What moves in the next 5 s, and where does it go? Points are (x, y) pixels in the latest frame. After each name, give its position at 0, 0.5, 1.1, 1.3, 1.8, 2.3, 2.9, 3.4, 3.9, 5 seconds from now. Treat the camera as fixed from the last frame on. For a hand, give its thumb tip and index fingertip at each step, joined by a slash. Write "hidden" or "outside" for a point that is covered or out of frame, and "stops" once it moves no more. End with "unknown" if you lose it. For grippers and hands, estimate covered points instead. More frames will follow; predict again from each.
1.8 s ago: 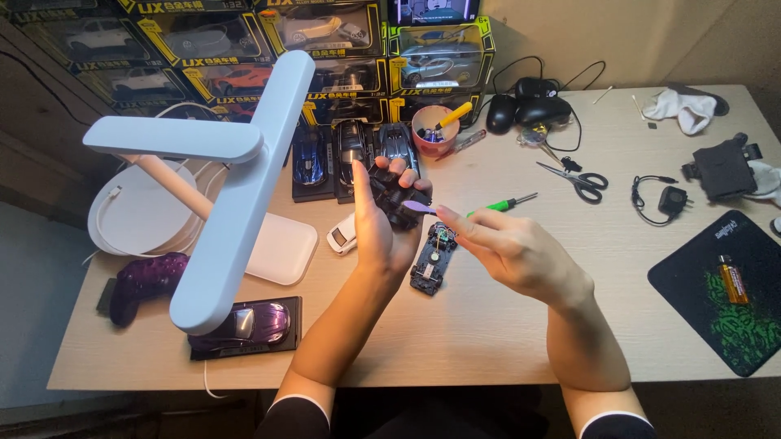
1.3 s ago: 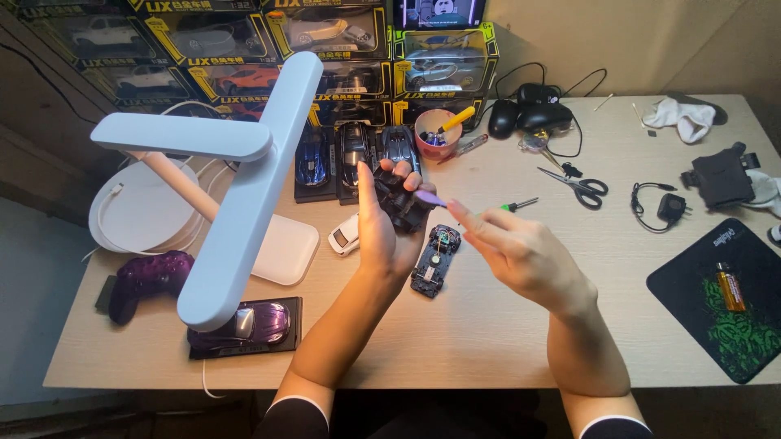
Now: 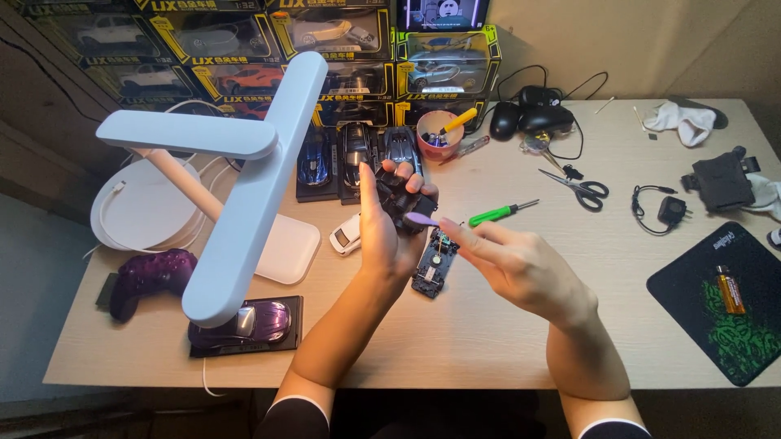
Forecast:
black toy car interior piece: (404, 201) (410, 203) (420, 205) (424, 208) (437, 224) (437, 227) (430, 226) stops
purple toothbrush: (436, 224) (442, 212) (444, 217) (449, 210) (456, 224) (453, 229) (463, 228) (454, 231) (465, 230) (459, 232)
left hand: (359, 165)/(388, 166) (368, 165)/(397, 167) (387, 164)/(413, 170) (393, 162)/(421, 170) (431, 168)/(454, 181) (434, 168)/(461, 184) stops
right hand: (466, 244)/(436, 221) (467, 237)/(440, 212) (472, 241)/(443, 215) (482, 232)/(451, 210) (492, 232)/(459, 221) (491, 239)/(455, 228) (495, 241)/(463, 228) (491, 244)/(457, 231) stops

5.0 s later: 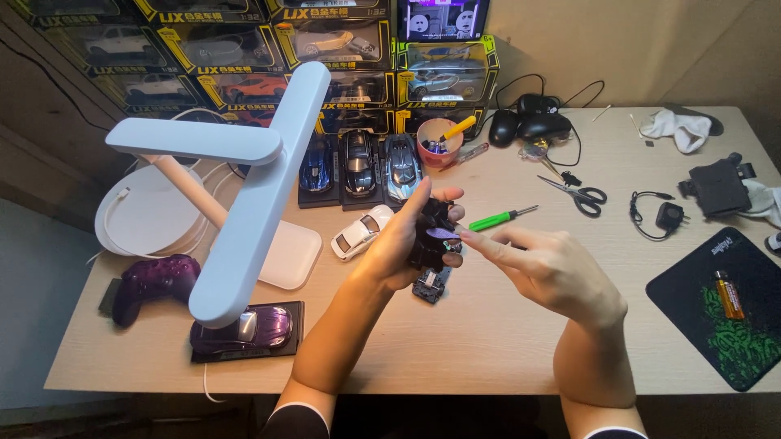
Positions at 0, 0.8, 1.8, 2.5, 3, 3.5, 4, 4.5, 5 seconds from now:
purple toothbrush: (458, 238) (462, 236) (458, 238) (462, 225) (467, 228) (458, 232) (460, 218) (454, 228) (465, 213)
left hand: (428, 175)/(459, 192) (423, 174)/(457, 190) (426, 176)/(458, 190) (408, 176)/(456, 187) (405, 172)/(450, 183) (419, 174)/(453, 183) (408, 178)/(436, 171) (407, 178)/(429, 170) (436, 190)/(442, 179)
right hand: (491, 247)/(460, 240) (496, 247)/(463, 235) (493, 249)/(461, 238) (493, 238)/(464, 226) (500, 242)/(468, 229) (491, 245)/(460, 233) (483, 246)/(457, 219) (481, 251)/(453, 226) (492, 242)/(466, 216)

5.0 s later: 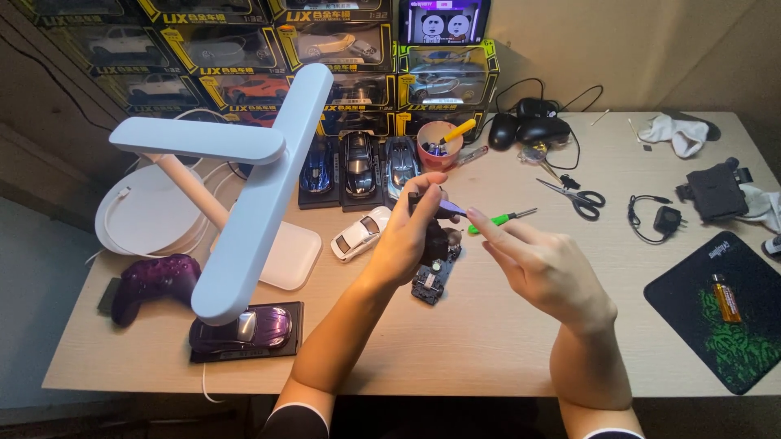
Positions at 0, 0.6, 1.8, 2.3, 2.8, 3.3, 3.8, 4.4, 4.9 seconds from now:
black toy car interior piece: (433, 232) (436, 233) (431, 229) (424, 222) (426, 204) (431, 210) stops
purple toothbrush: (465, 213) (466, 214) (471, 215) (476, 215) (479, 209) (455, 221) (472, 218) (459, 233) (469, 234)
left hand: (436, 190)/(442, 180) (438, 193)/(441, 180) (429, 185)/(436, 175) (418, 175)/(428, 169) (400, 160)/(437, 171) (408, 165)/(448, 173) (404, 163)/(447, 173) (415, 169)/(453, 179) (403, 167)/(446, 179)
right hand: (492, 243)/(466, 217) (493, 243)/(468, 215) (498, 244)/(471, 215) (505, 245)/(479, 215) (508, 239)/(484, 209) (485, 239)/(461, 222) (505, 238)/(480, 219) (488, 247)/(460, 229) (497, 247)/(470, 230)

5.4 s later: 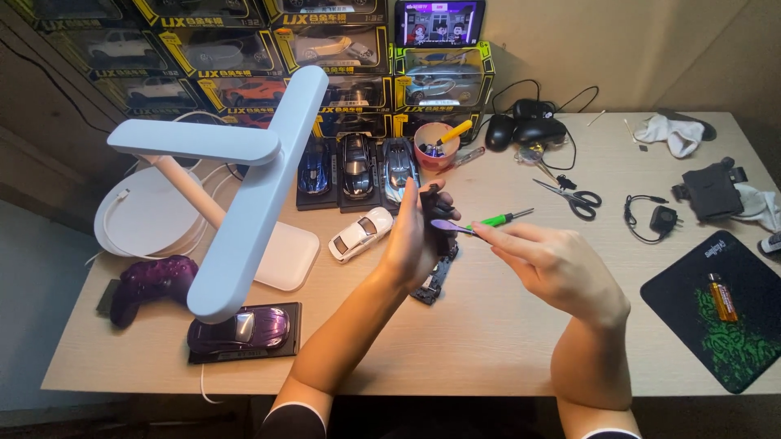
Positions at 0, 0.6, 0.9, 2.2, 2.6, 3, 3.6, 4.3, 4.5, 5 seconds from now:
black toy car interior piece: (436, 219) (430, 218) (448, 234) (430, 226) (433, 229) (425, 211) (423, 232) (428, 234) (409, 228) (399, 264)
purple toothbrush: (466, 230) (465, 240) (467, 226) (463, 229) (466, 237) (468, 257) (468, 249) (480, 242) (534, 203) (533, 200)
left hand: (406, 179)/(442, 184) (403, 175)/(442, 183) (413, 180)/(463, 196) (413, 176)/(449, 187) (434, 182)/(445, 184) (395, 163)/(441, 171) (425, 181)/(438, 201) (430, 182)/(445, 210) (413, 178)/(422, 206) (424, 247)/(410, 244)
right hand: (495, 245)/(469, 228) (490, 246)/(465, 229) (494, 238)/(473, 220) (486, 242)/(467, 224) (486, 248)/(463, 229) (495, 264)/(470, 250) (486, 258)/(466, 242) (498, 239)/(483, 221) (533, 212)/(533, 178) (531, 215)/(536, 182)

